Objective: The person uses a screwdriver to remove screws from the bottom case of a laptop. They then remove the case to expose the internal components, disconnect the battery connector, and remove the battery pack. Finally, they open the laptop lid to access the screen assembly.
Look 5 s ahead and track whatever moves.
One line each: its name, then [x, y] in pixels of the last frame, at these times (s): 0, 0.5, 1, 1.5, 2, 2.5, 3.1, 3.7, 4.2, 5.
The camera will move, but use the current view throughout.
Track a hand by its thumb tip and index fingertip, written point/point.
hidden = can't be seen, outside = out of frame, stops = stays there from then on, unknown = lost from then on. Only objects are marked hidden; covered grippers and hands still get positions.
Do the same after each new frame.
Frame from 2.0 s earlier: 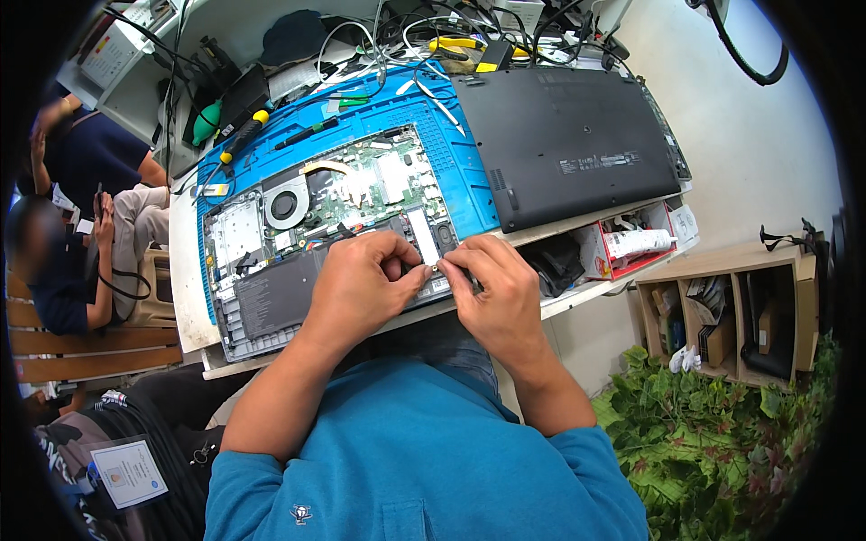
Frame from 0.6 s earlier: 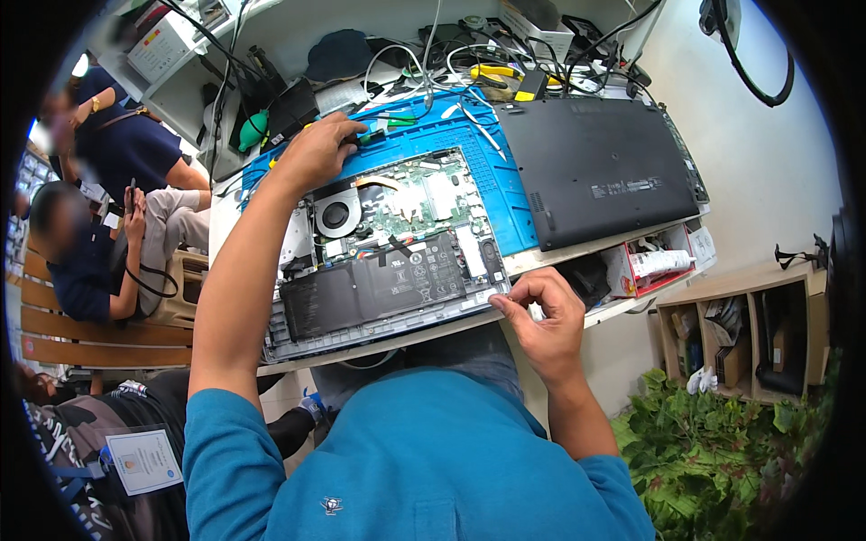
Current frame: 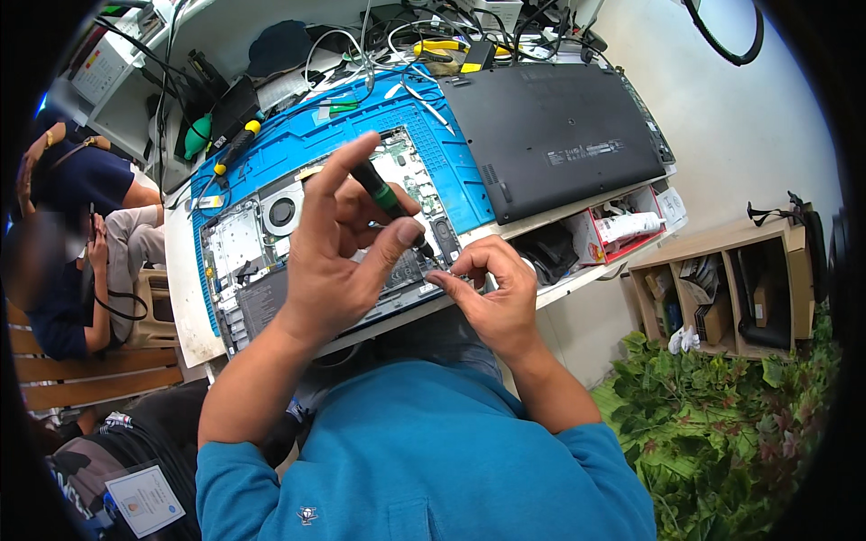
green and black precision screwdriver: [387, 200] [399, 230] [393, 217] [399, 219] [400, 221] [374, 203] [374, 207] [377, 199] [378, 201] [401, 227]
left hand: [408, 225]/[362, 130] [424, 258]/[392, 188] [415, 238]/[383, 169] [420, 241]/[397, 177] [420, 243]/[396, 178] [403, 216]/[358, 150] [401, 220]/[357, 153] [408, 217]/[367, 155] [407, 217]/[367, 155] [420, 246]/[394, 184]
right hand: [432, 278]/[455, 273] [429, 279]/[451, 274] [417, 267]/[438, 257] [418, 285]/[438, 260] [421, 285]/[441, 237] [442, 264]/[428, 244] [439, 254]/[435, 248] [435, 255]/[448, 240] stops

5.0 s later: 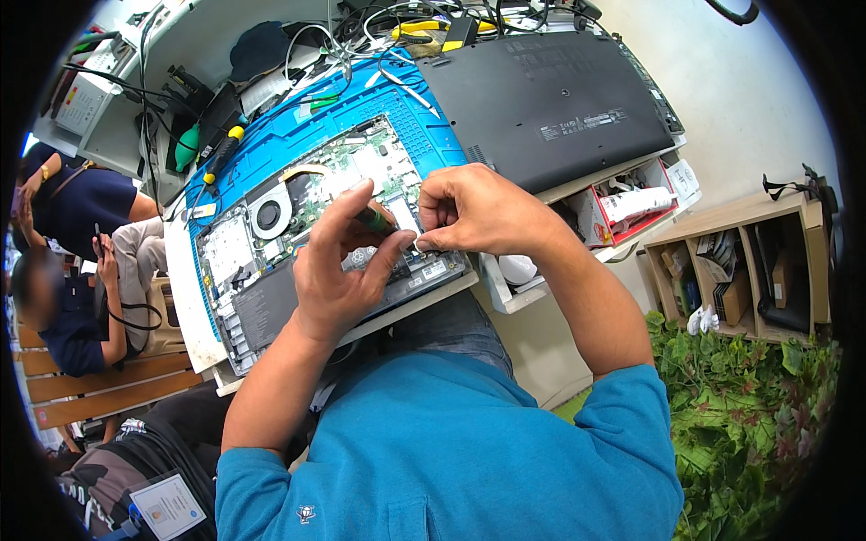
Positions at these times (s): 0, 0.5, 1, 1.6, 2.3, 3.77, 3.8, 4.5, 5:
green and black precision screwdriver: [380, 222] [400, 238] [402, 240] [407, 236] hidden hidden hidden hidden [283, 229]
left hand: [404, 239]/[363, 178] [438, 252]/[417, 200] [430, 252]/[420, 204] [427, 253]/[422, 206] [423, 257]/[402, 244] [417, 254]/[444, 240] [411, 250]/[437, 234] [421, 246]/[441, 235] [305, 233]/[308, 181]
right hand: [426, 244]/[437, 228] [423, 245]/[440, 225] [423, 243]/[438, 223] [431, 243]/[413, 242] [432, 239]/[418, 244] [431, 242]/[419, 240] [432, 242]/[419, 239] [429, 244]/[423, 235] [441, 243]/[435, 230]

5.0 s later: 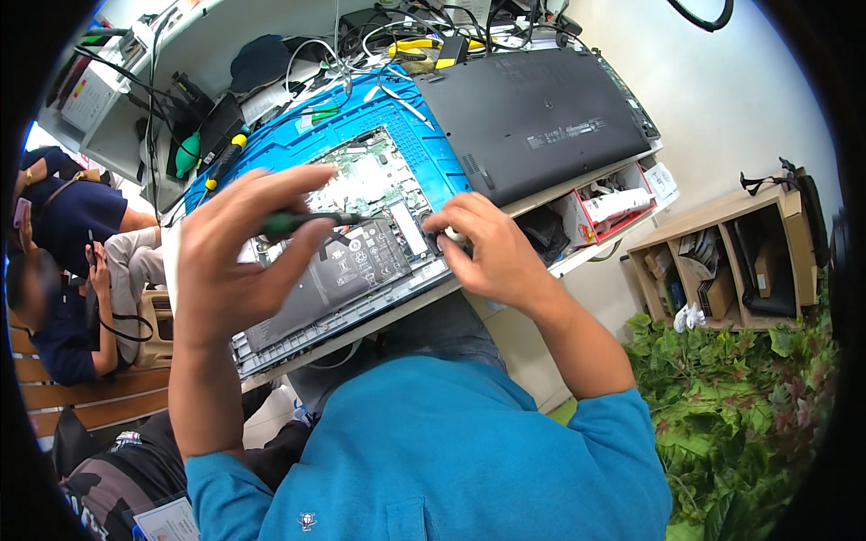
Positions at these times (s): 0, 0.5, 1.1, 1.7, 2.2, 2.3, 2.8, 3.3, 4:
green and black precision screwdriver: [306, 220] [228, 326] [164, 269] [261, 157] [253, 163] stops
left hand: [322, 228]/[330, 178] [224, 329]/[200, 301] [171, 278]/[164, 274] [265, 164]/[263, 151] [202, 242]/[196, 237] [204, 303]/[198, 298] [226, 346]/[228, 341] [255, 354]/[224, 328] [289, 342]/[291, 329]
right hand: [440, 245]/[434, 233] [432, 263]/[440, 245] [443, 265]/[440, 247] [456, 288]/[461, 247] [448, 290]/[459, 243] [445, 293]/[458, 242] [446, 289]/[461, 236] [445, 274]/[472, 217] [421, 301]/[430, 311]

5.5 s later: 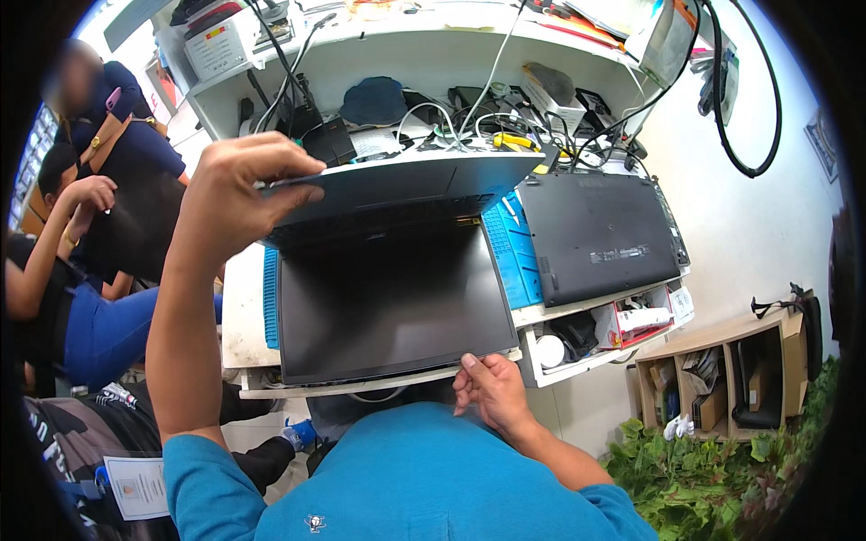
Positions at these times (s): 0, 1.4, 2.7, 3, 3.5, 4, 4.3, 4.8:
laptop with exposed internals: [390, 243] [378, 250] [388, 291] stops
left hand: [311, 195]/[317, 169] [218, 249]/[210, 225] [357, 330]/[357, 312] [418, 295]/[418, 288] [417, 300]/[416, 294] [423, 290]/[416, 286] [420, 290]/[414, 285] [412, 313]/[421, 296]
right hand: [469, 353]/[463, 373] [534, 214]/[539, 182] [478, 299]/[480, 292] [461, 291]/[462, 286] [446, 295]/[443, 288] [441, 288]/[442, 280] [441, 290]/[442, 284] [444, 295]/[440, 287]

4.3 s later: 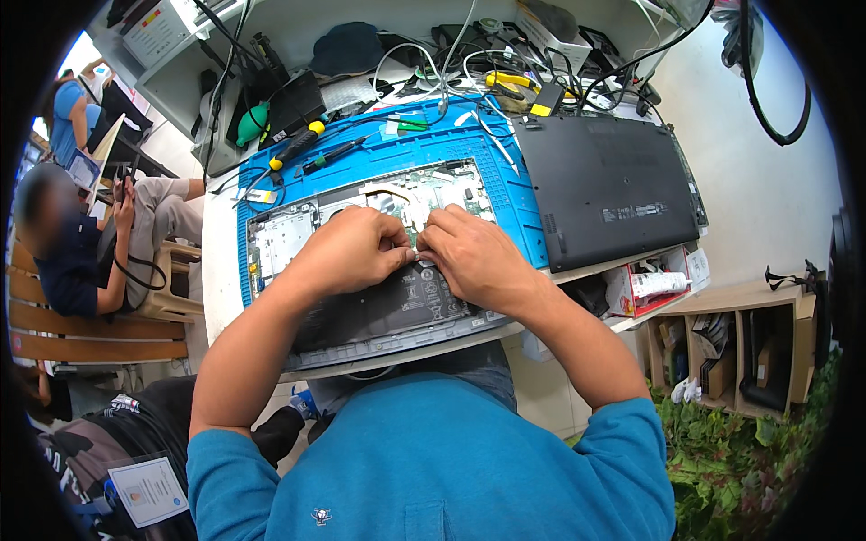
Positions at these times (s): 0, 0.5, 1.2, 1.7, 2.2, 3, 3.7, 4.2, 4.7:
left hand: [405, 256]/[400, 250] [398, 283]/[407, 262] [402, 278]/[405, 260] [405, 255]/[404, 249] stops

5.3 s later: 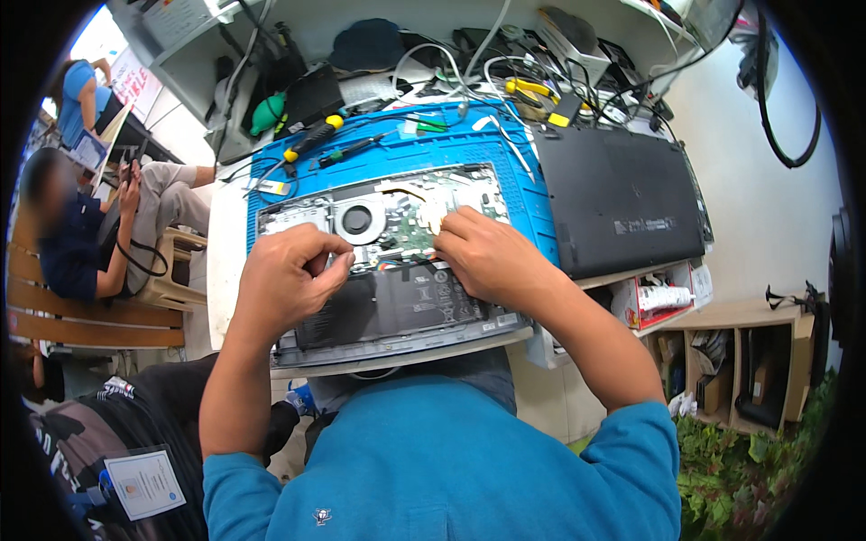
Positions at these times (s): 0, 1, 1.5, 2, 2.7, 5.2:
laptop with exposed internals: [387, 264] [392, 260] [383, 261] [381, 211] [398, 194] [383, 218]
left hand: [343, 260]/[338, 253] [336, 364]/[320, 325] [343, 349]/[347, 345] [278, 162]/[277, 136] [248, 167]/[246, 132] [247, 176]/[252, 170]
right hand: [457, 262]/[457, 256] [546, 301]/[532, 282] [551, 327]/[533, 298] [530, 322]/[525, 295] [585, 225]/[582, 200] [524, 137]/[519, 125]

